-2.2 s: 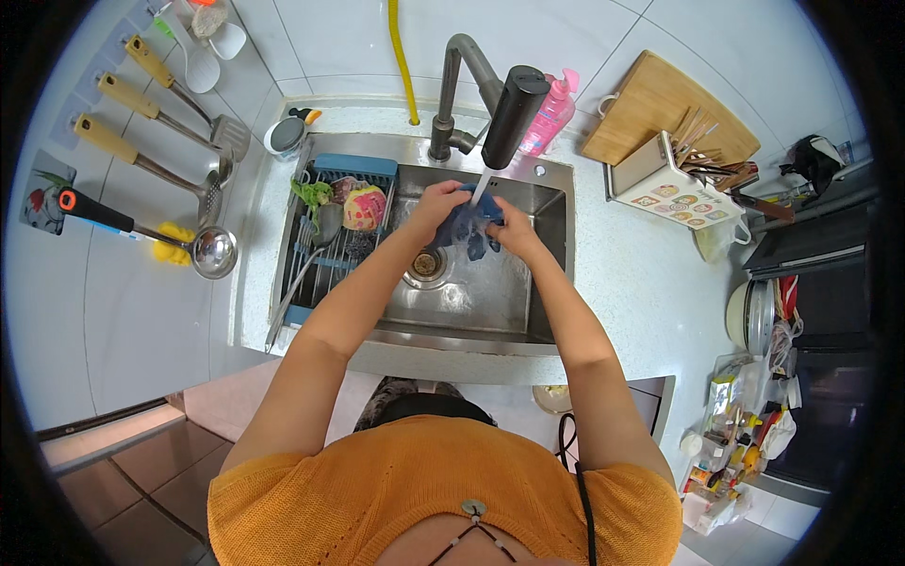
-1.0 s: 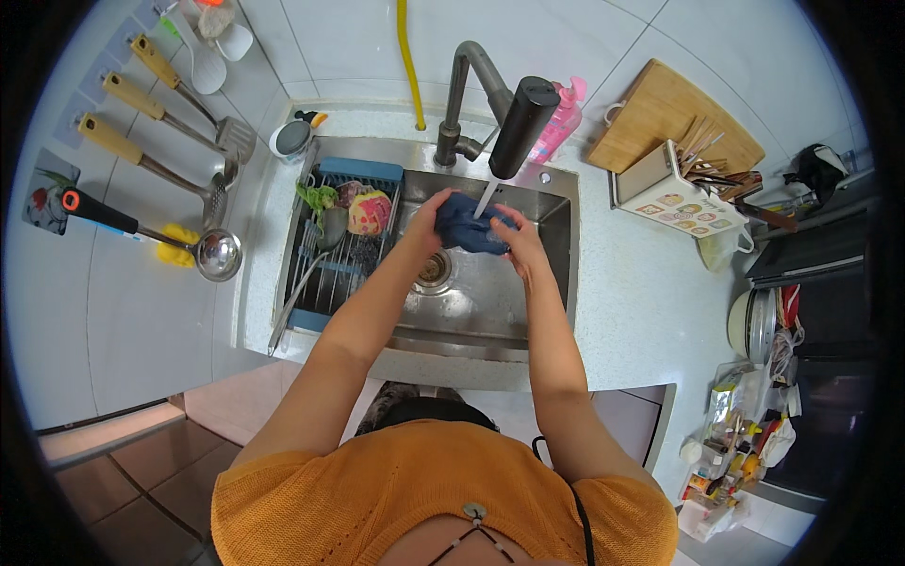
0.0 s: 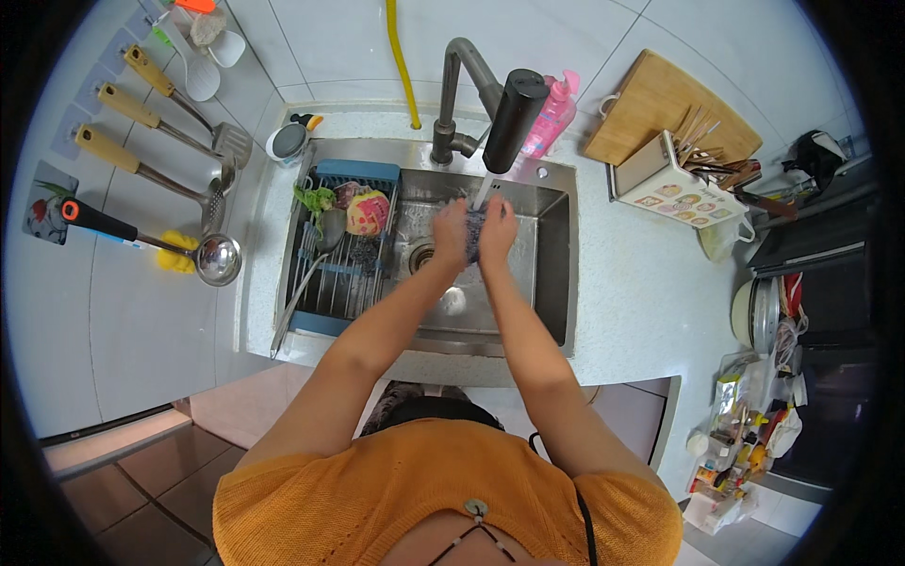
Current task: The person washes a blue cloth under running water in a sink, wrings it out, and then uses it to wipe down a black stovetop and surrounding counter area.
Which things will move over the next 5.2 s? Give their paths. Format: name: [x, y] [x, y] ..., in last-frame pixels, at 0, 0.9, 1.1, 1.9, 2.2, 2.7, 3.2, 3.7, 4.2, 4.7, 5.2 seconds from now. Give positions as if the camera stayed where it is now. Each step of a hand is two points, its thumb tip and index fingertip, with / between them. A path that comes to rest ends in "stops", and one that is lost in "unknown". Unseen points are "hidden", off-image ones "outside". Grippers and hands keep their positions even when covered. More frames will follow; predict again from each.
blue cloth: [474, 232] [481, 220] [477, 216] [477, 216] [470, 212] [469, 212] [471, 218] [474, 222] [467, 215] [467, 218] [474, 239]
left hand: [457, 193]/[472, 207] [447, 212]/[462, 214] [440, 194]/[455, 193] [458, 181]/[469, 193] [459, 177]/[470, 187] [431, 180]/[460, 190] [444, 195]/[465, 198] [453, 185]/[467, 193] [454, 188]/[466, 194] [456, 193]/[466, 194] [445, 227]/[449, 236]
right hand: [489, 199]/[486, 202] [518, 190]/[502, 191] [508, 197]/[504, 193] [494, 185]/[489, 187] [481, 194]/[480, 192] [497, 190]/[489, 195] [503, 197]/[501, 196] [462, 218]/[479, 201] [473, 207]/[478, 198] [477, 186]/[477, 192] [482, 207]/[500, 205]

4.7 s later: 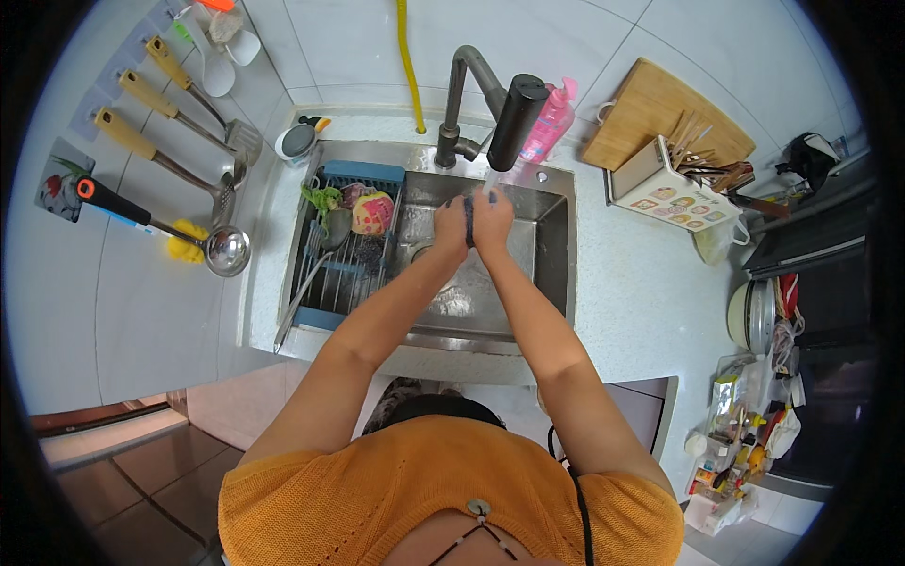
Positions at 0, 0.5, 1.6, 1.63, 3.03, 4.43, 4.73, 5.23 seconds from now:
blue cloth: [470, 219] [476, 239] [475, 216] [476, 216] [486, 203] [437, 177] [430, 117] [482, 65]
left hand: [460, 195]/[469, 196] [448, 228]/[452, 238] [470, 207]/[479, 197] [476, 214]/[482, 198] [470, 201]/[472, 186] [378, 165]/[386, 129] [424, 158]/[399, 95] [452, 70]/[446, 36]
right hand: [480, 188]/[480, 194] [485, 208]/[502, 207] [490, 190]/[499, 174] [488, 190]/[498, 173] [489, 215]/[496, 207] [468, 144]/[442, 114] [440, 57]/[405, 10] [548, 60]/[539, 37]

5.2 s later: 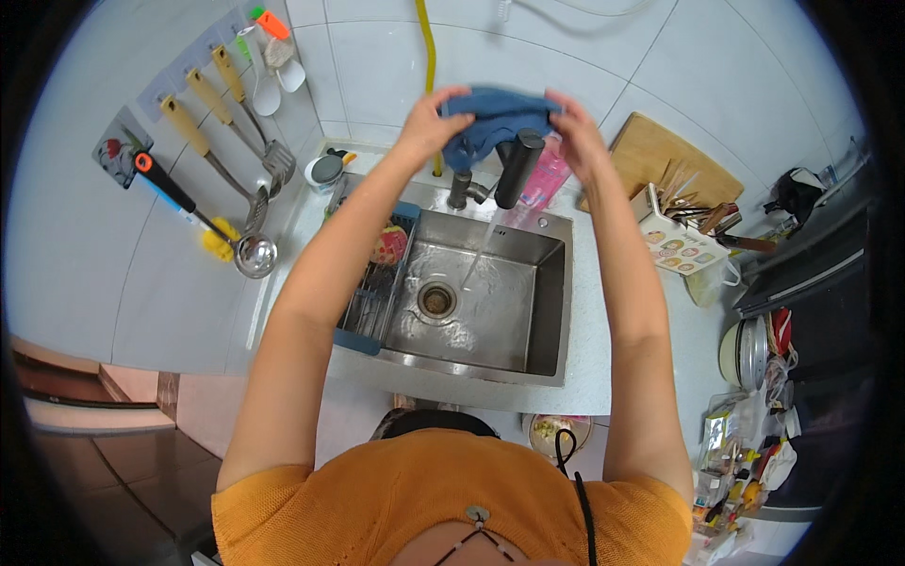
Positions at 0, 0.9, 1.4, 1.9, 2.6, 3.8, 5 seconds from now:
blue cloth: [492, 119] [482, 135] stops
left hand: [467, 121]/[464, 92] [419, 243]/[428, 235] [460, 283]/[475, 277] [458, 290]/[471, 285] [459, 296]/[473, 292] [498, 222]/[540, 231] [436, 221]/[463, 223]
right hand: [547, 116]/[541, 95] [570, 133]/[560, 130] [567, 139]/[562, 133] [567, 136]/[560, 131] [567, 138]/[562, 133] [526, 257]/[545, 212] [548, 233]/[525, 223]

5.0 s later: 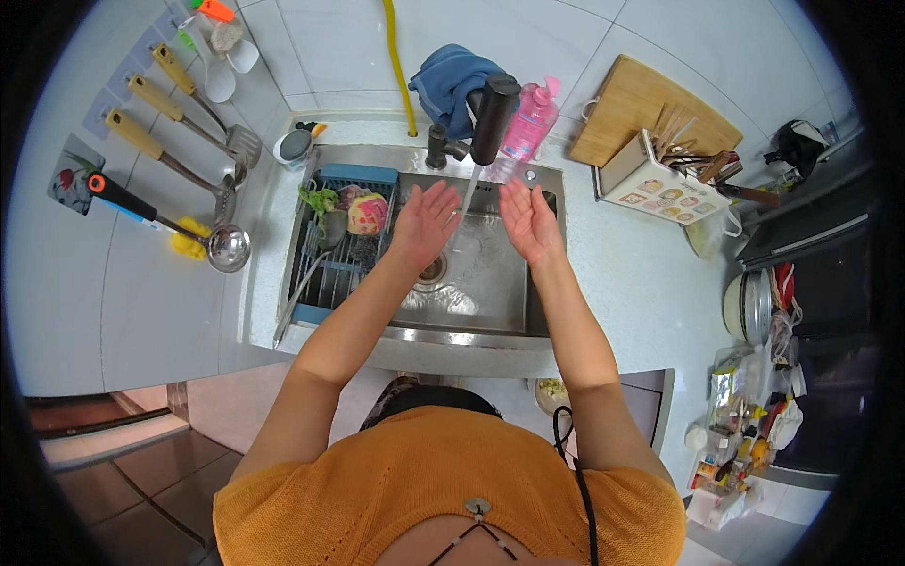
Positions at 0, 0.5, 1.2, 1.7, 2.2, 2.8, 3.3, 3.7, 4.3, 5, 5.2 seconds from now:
blue cloth: [452, 86] [452, 86] [452, 86] [452, 86] [467, 87] [537, 27] [494, 239] [454, 211] [455, 212] [465, 204] [468, 226]
left hand: [416, 184]/[446, 182] [447, 188]/[470, 185] [430, 183]/[454, 180] [419, 72]/[398, 55] [457, 69]/[445, 57] [520, 35]/outside [486, 253]/[479, 209] [427, 197]/[456, 200] [436, 181]/[453, 185] [456, 181]/[464, 188] [455, 189]/[464, 193]

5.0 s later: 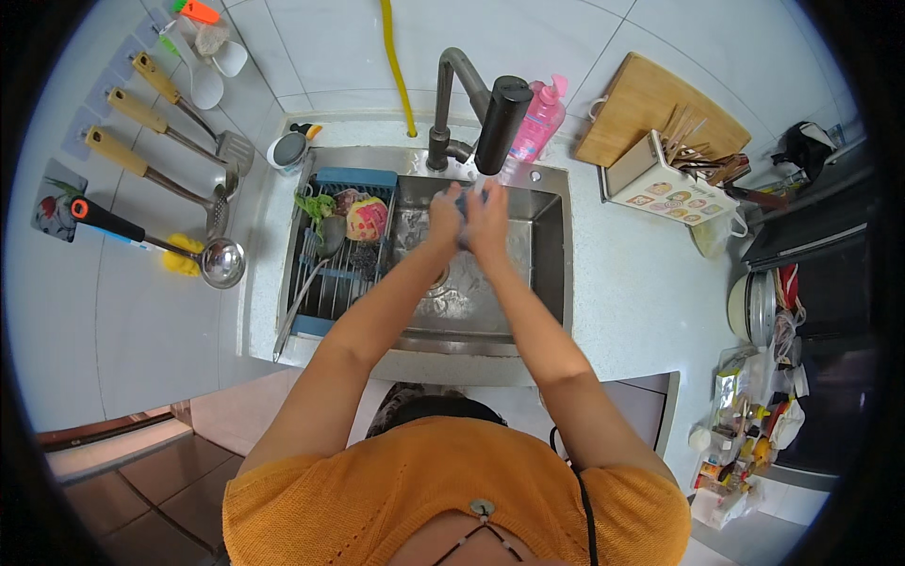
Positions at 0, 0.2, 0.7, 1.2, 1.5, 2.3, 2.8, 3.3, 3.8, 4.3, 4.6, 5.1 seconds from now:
blue cloth: [465, 209] [470, 232] [461, 217] [472, 220] [476, 212] [473, 225] [471, 218] [482, 224] [467, 223] [474, 222] stops
left hand: [455, 184]/[464, 191] [455, 193]/[464, 197] [435, 188]/[447, 194] [439, 199]/[465, 200] [452, 184]/[461, 181] [465, 198]/[478, 199] [454, 212]/[450, 204] [432, 202]/[436, 197] [434, 192]/[461, 203] [447, 190]/[465, 192] [458, 188]/[466, 192] [455, 202]/[457, 203]
right hand: [472, 191]/[478, 187] [477, 185]/[477, 189] [488, 199]/[473, 198] [494, 205]/[492, 188] [485, 209]/[494, 187] [482, 191]/[481, 188] [492, 215]/[490, 182] [496, 208]/[483, 193] [494, 214]/[484, 198] [495, 194]/[500, 189] [465, 222]/[476, 206] [484, 186]/[492, 191]

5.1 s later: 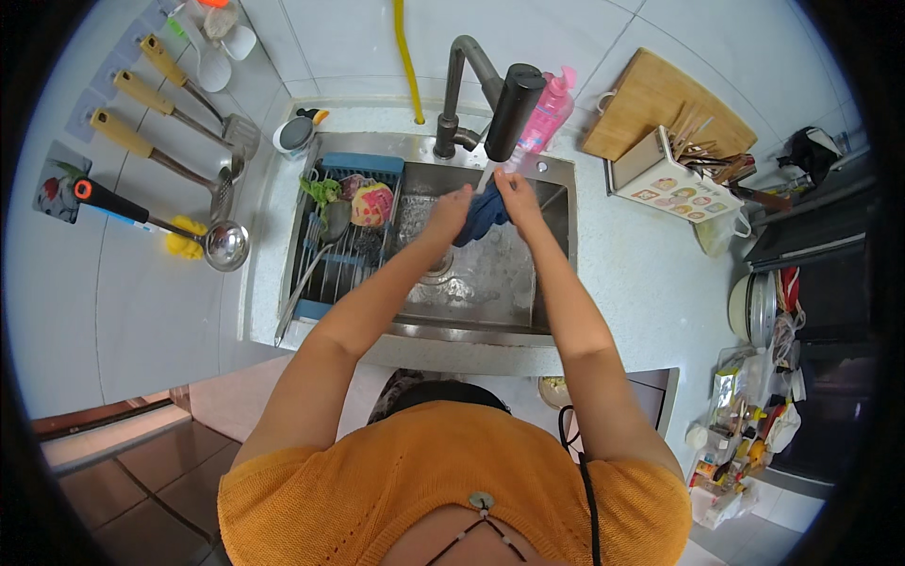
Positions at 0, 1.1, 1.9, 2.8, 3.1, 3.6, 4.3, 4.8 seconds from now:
blue cloth: [482, 215] [469, 209] [461, 211] [480, 214] [482, 213] [475, 210] [486, 216] [485, 200]
left hand: [465, 190]/[467, 191] [486, 155]/[491, 161] [439, 180]/[437, 178] [449, 179]/[467, 185] [460, 185]/[484, 189] [467, 171]/[480, 180] [473, 182]/[485, 188] [456, 179]/[473, 180]
right hand: [494, 176]/[502, 181] [471, 232]/[480, 183] [503, 221]/[496, 202] [496, 198]/[497, 184] [496, 198]/[499, 173] [482, 191]/[484, 187] [501, 168]/[502, 178] [516, 176]/[507, 175]

